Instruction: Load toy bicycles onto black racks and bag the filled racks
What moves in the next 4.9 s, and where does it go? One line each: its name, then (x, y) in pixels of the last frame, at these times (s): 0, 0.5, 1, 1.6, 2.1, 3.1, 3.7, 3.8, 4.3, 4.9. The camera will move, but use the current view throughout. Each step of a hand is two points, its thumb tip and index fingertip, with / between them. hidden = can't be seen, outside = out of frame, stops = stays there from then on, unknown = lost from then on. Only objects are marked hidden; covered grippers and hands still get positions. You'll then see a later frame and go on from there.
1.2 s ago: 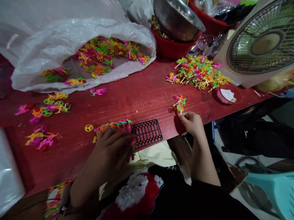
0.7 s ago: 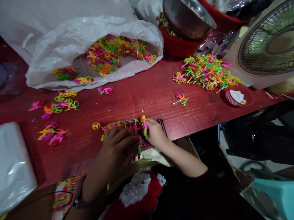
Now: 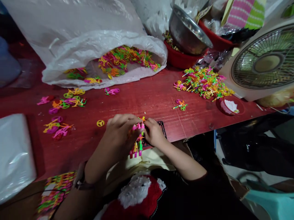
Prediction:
pink and yellow toy bicycle: (142, 125) (141, 128) (141, 120) (141, 120) (141, 120) (141, 120) hidden hidden hidden hidden
orange, green and pink toy bicycle: (181, 105) (181, 105) (183, 102) (156, 134) (149, 135) (141, 140) stops
yellow and pink toy bicycle: (177, 85) (177, 85) (177, 85) (177, 85) (177, 85) (178, 84) (163, 108) (165, 110) (148, 120) (140, 123)
pink toy bicycle with yellow wheels: (181, 87) (181, 87) (181, 87) (181, 87) (181, 87) (182, 85) (167, 110) (169, 113) (166, 110) (166, 110)
black plastic rack: (146, 136) (147, 136) (150, 133) (148, 126) (148, 124) (148, 128) (146, 130) (146, 130) (147, 133) (143, 133)
left hand: (142, 129)/(143, 122) (140, 123)/(143, 124) (137, 134)/(144, 123) (140, 132)/(141, 122) (138, 132)/(140, 126) (144, 131)/(145, 135) (140, 136)/(142, 135) (140, 136)/(143, 133) (136, 131)/(137, 127) (140, 133)/(139, 125)
right hand: (144, 128)/(141, 129) (144, 128)/(141, 128) (172, 109)/(171, 108) (146, 138)/(145, 137) (147, 137)/(145, 141) (175, 95)/(173, 91) (170, 112)/(169, 110) (170, 116)/(171, 116) (145, 124)/(142, 121) (145, 130)/(138, 126)

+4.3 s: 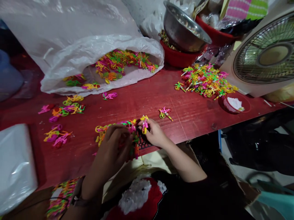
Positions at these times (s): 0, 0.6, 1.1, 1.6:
yellow and pink toy bicycle: (145, 124) (137, 128) (134, 128) (133, 124)
black plastic rack: (142, 139) (141, 138) (140, 138) (141, 133)
right hand: (143, 128)/(140, 126) (143, 134)/(136, 130) (140, 132)/(136, 132) (163, 122)/(167, 122)

